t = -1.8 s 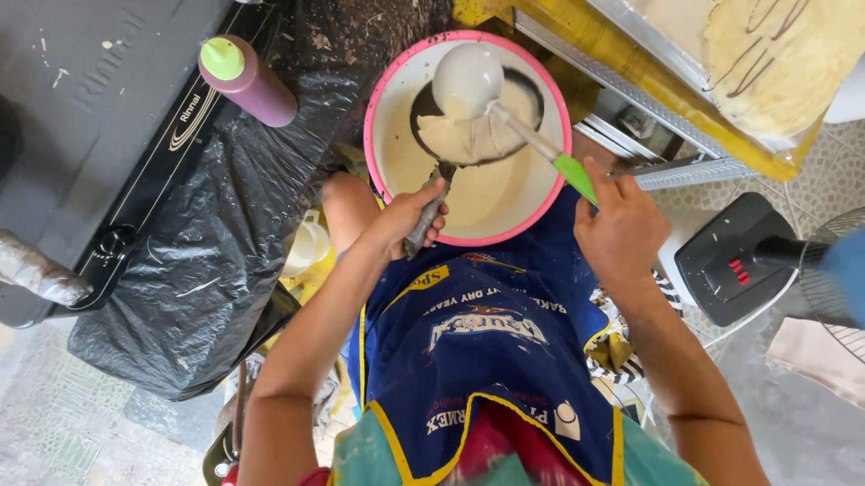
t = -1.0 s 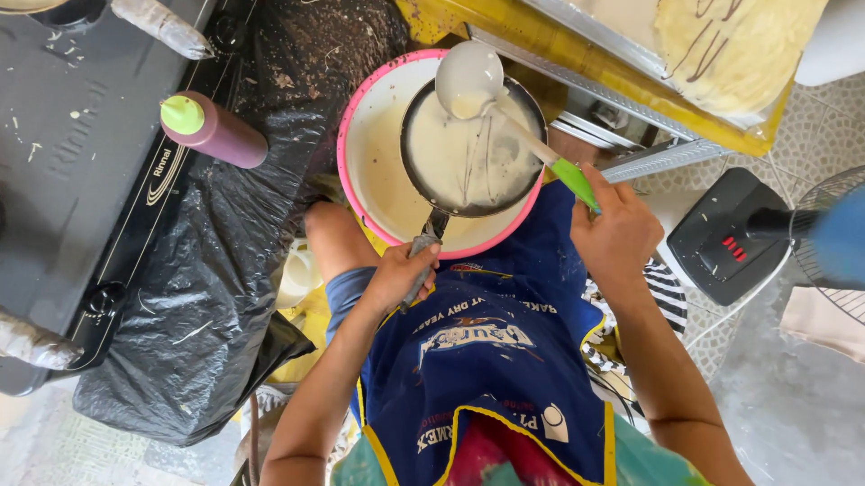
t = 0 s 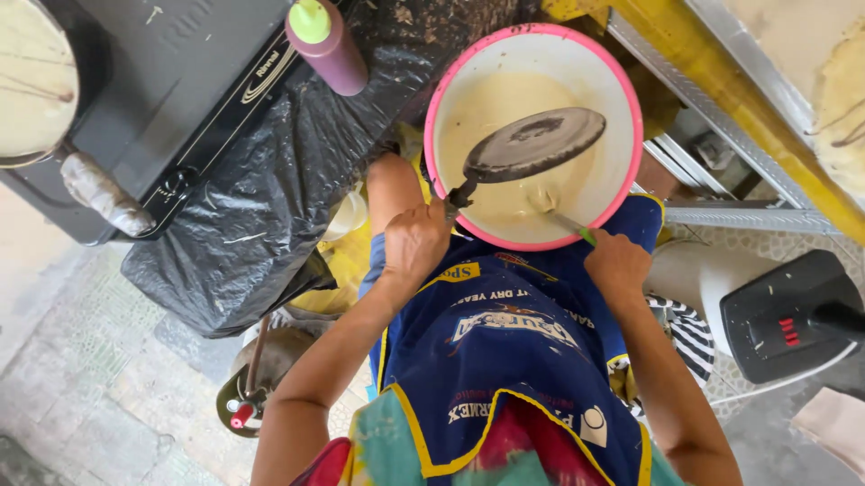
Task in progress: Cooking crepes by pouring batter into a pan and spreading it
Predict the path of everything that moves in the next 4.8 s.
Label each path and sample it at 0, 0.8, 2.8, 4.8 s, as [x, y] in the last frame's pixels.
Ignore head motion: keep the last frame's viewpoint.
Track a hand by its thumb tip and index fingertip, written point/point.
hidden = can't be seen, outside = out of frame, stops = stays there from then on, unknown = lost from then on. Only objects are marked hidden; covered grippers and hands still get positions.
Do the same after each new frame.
ladle with green handle: [565, 221] hidden [580, 237] [580, 237]
black crepe pan with wrapped handle: [534, 146] [483, 160] hidden hidden
black crepe pan with wrapped handle: [30, 84] [30, 84] outside hidden
crepe with chocolate stripes: [30, 78] [30, 78] [30, 78] outside
left hand: [452, 208]/[433, 200] [428, 223]/[423, 220] [344, 203]/[339, 206] unknown
right hand: [602, 247]/[591, 233] [138, 200]/[163, 198] outside outside

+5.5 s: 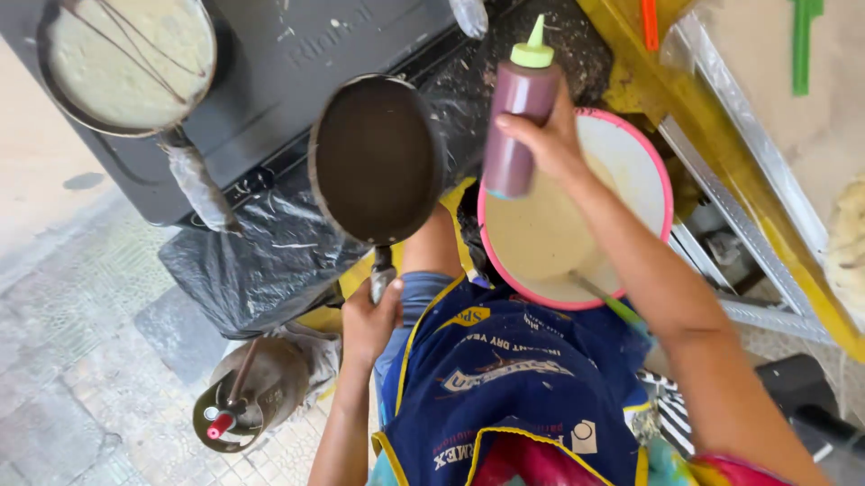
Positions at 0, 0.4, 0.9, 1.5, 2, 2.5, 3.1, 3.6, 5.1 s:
ladle with green handle: [601, 296] [601, 296] [601, 296] [601, 296] [597, 295] [593, 294] [661, 277] [651, 215] [694, 252]
chocolate squeeze bottle with green cap: [519, 119] [666, 245] [683, 307] [592, 252] [433, 120] [425, 118] stops
black crepe pan with wrapped handle: [376, 162] [588, 233] [589, 227] [521, 180] [195, 150] [521, 186] [558, 193] [556, 162] [619, 231]
left hand: [398, 283]/[395, 306] [528, 305]/[515, 313] [530, 307]/[519, 320] [484, 284]/[478, 297] [356, 283]/[358, 279] [468, 297]/[452, 310] [486, 248]/[467, 235] [509, 223]/[494, 238] [544, 291]/[527, 296]
right hand: [491, 128]/[523, 82] [629, 277]/[666, 230] [633, 313]/[676, 277] [544, 260]/[569, 207] [413, 140]/[457, 87] [617, 316]/[621, 306] [733, 339]/[720, 310] [704, 297]/[709, 261] [709, 340]/[730, 312]

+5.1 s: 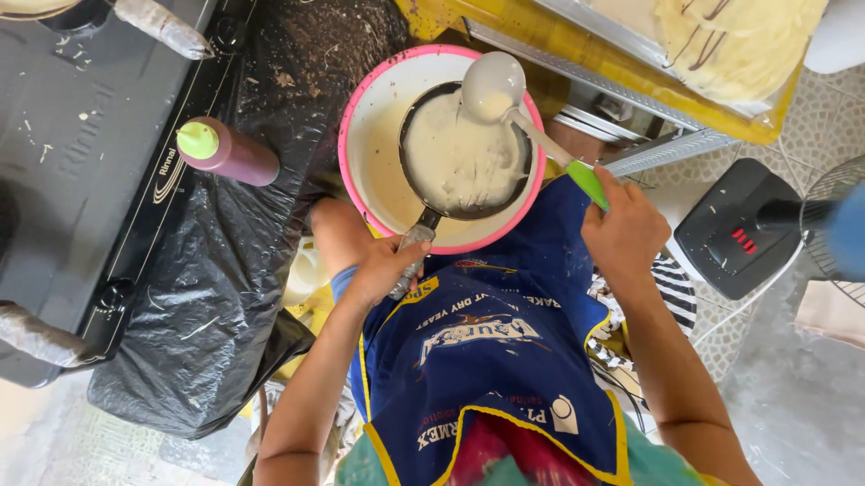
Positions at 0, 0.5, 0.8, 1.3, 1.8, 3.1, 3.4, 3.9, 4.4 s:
ladle with green handle: [534, 134] [530, 141] [513, 149] [519, 184] [498, 215] [523, 219] stops
black crepe pan with wrapped handle: [465, 153] [450, 160] [481, 168] [444, 154] [431, 154] outside outside [173, 25] [173, 25]
black crepe pan with wrapped handle: [54, 8] [54, 8] [54, 8] [54, 8] hidden outside outside outside outside
crepe with chocolate stripes: hidden hidden hidden hidden hidden outside [607, 1] [673, 9] [732, 17]
left hand: [429, 244]/[422, 256] [418, 239]/[412, 253] [445, 242]/[438, 256] [394, 245]/[372, 241] [384, 236]/[367, 225] outside/[181, 12] outside [376, 159]/[410, 175] [491, 156]/[473, 117]
right hand: [594, 205]/[596, 169] [581, 199]/[585, 170] [562, 206]/[563, 176] [560, 215]/[551, 197] [536, 235]/[524, 220] outside [675, 132]/[633, 113] [716, 118]/[769, 71] [609, 78]/[568, 90]

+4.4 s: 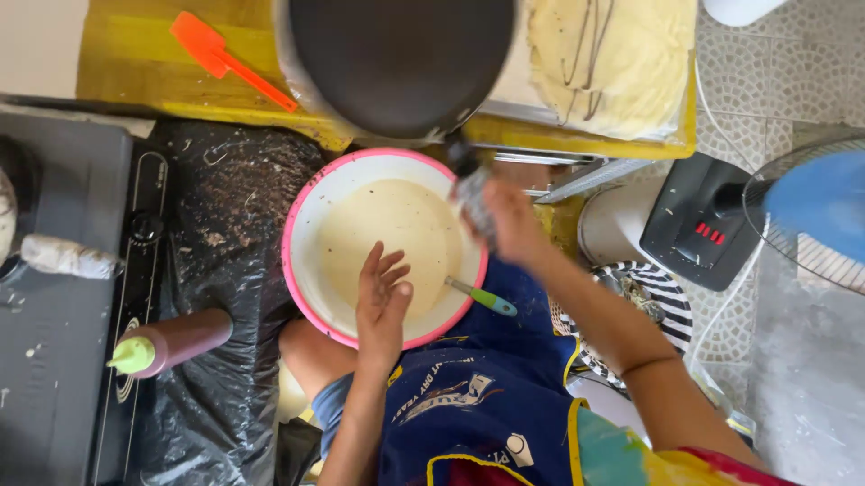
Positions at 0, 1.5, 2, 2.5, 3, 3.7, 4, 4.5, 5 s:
ladle with green handle: [476, 293] [476, 293] [476, 293] [465, 282] [453, 270] [372, 290] [327, 263] [351, 319] [404, 275]
chocolate squeeze bottle with green cap: [176, 340] [475, 276] [309, 237] [234, 281] [164, 322] stops
black crepe pan with wrapped handle: [399, 54] [394, 283] [212, 349] [174, 398] [347, 297] [324, 271] [288, 277] [283, 248] [373, 294]
left hand: [399, 290]/[377, 250] [411, 382]/[414, 391] [309, 459]/[314, 478] outside [352, 382]/[336, 395] [326, 341]/[336, 355] [310, 355]/[334, 365] [351, 346]/[362, 356] [367, 358]/[368, 370]
right hand: [485, 188]/[458, 198] [439, 329]/[458, 259] [277, 259]/[287, 197] [294, 326]/[278, 281] [501, 257]/[501, 260] [476, 285]/[443, 274] [449, 266]/[415, 253] [479, 322]/[438, 309] [486, 295]/[473, 268]

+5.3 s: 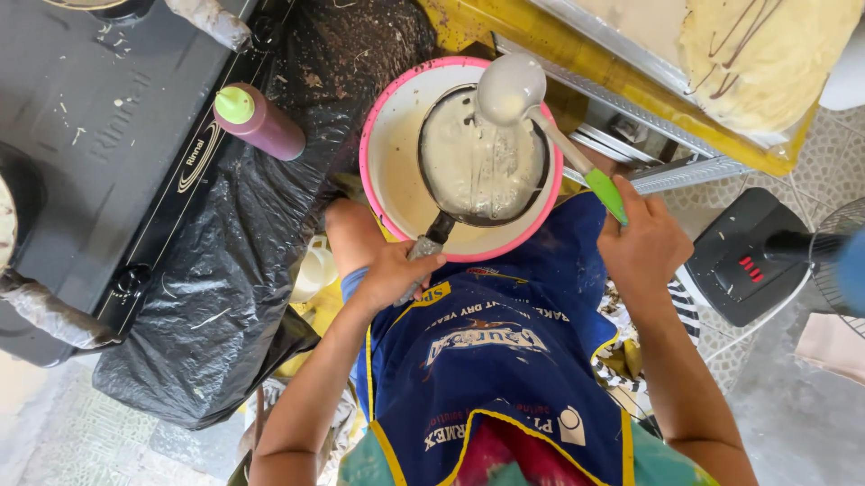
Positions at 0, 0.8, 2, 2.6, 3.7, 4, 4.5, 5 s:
ladle with green handle: [557, 138] [566, 123] [518, 233] [533, 232] stops
black crepe pan with wrapped handle: [11, 223] [11, 223] [11, 223] [7, 209] outside outside hidden hidden
black crepe pan with wrapped handle: [482, 157] [482, 156] [427, 163] [371, 145] hidden hidden hidden hidden
crepe with chocolate stripes: [2, 219] [2, 219] [2, 219] outside outside [753, 49] stops
left hand: [444, 256]/[434, 262] [443, 255]/[436, 264] [417, 244]/[402, 249] [390, 269]/[390, 284] unknown
right hand: [612, 211]/[615, 180] [608, 197]/[624, 168] [521, 248]/[525, 224] outside/[45, 318] [784, 69]/[775, 43] outside unknown

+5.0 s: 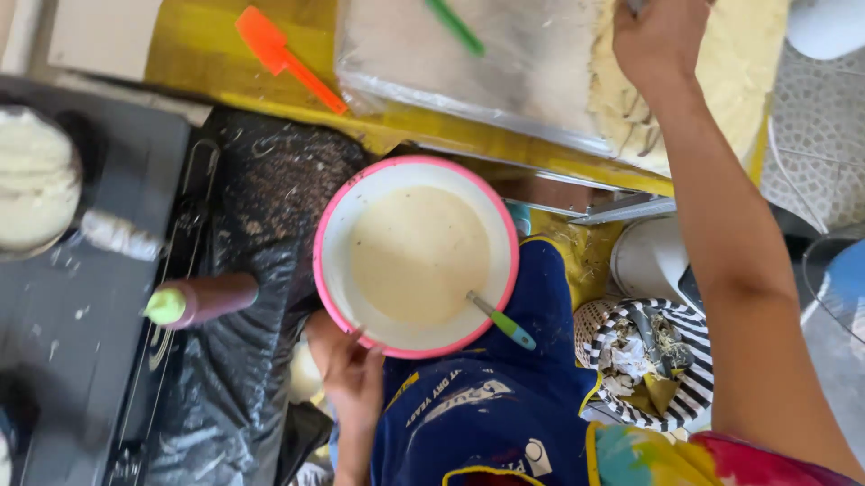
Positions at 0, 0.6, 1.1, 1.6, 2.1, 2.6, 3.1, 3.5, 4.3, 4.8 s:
ladle with green handle: [495, 316] [495, 316] [495, 316] [495, 316] [495, 316] [489, 307] [484, 297] [481, 322] [375, 304] [399, 330]
chocolate squeeze bottle with green cap: [205, 298] [205, 298] [346, 367] [437, 345] [303, 288] [273, 298] [208, 293] stops
black crepe pan with wrapped handle: hidden [91, 424] [288, 338] [391, 304] [272, 330] [211, 379] [370, 285] [371, 279] [344, 267] [381, 240]
left hand: [370, 350]/[356, 339] [247, 485]/[253, 481] [325, 446]/[332, 466] [394, 410]/[395, 429] [313, 468]/outside outside [361, 393]/[353, 409] [342, 371]/[319, 385] [339, 369]/[368, 377] [377, 333]/[398, 348]

